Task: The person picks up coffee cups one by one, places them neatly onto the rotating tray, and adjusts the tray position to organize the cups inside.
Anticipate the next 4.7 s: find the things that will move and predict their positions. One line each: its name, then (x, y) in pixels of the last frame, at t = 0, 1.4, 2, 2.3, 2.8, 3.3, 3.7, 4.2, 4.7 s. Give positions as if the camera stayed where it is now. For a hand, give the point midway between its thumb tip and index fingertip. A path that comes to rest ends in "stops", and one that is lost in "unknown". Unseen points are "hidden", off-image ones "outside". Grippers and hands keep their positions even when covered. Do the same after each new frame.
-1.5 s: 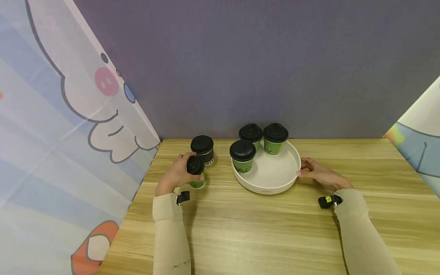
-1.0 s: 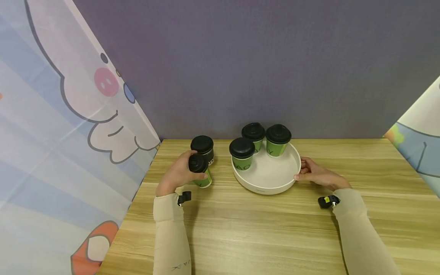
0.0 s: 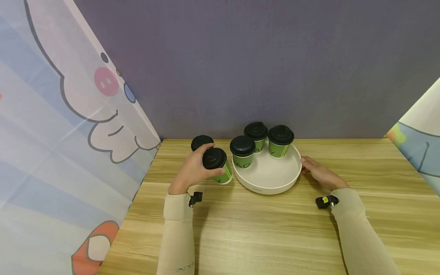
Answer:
green coffee cup with black lid: (218, 166) (237, 160) (245, 162) (248, 164) (249, 164) (249, 163) (248, 162) (247, 162) (244, 160)
green coffee cup with black lid: (243, 151) (244, 147) (244, 145) (244, 145) (244, 145) (245, 142) stops
green coffee cup with black lid: (256, 136) (260, 135) (261, 135) (263, 136) (263, 136) (266, 135) stops
green coffee cup with black lid: (280, 141) (283, 143) (284, 144) (285, 145) (284, 145) (287, 147) stops
left hand: (218, 158) (239, 157) (248, 158) (251, 160) (253, 161) (252, 158) (251, 157) (250, 157) (234, 147)
right hand: (302, 160) (302, 164) (302, 165) (302, 166) (302, 166) (302, 168) stops

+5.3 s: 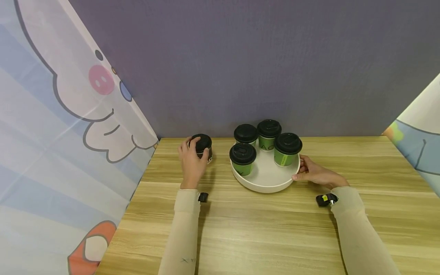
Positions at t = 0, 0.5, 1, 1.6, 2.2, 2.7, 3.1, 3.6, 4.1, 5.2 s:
black coffee cup with black lid: (202, 148) (202, 148) (204, 151) (206, 153) (209, 151) (213, 152) (218, 155) (228, 161) (239, 164) (262, 168)
left hand: (202, 143) (202, 146) (205, 148) (207, 150) (209, 150) (212, 154) (216, 158) (226, 165) (238, 168) (266, 170)

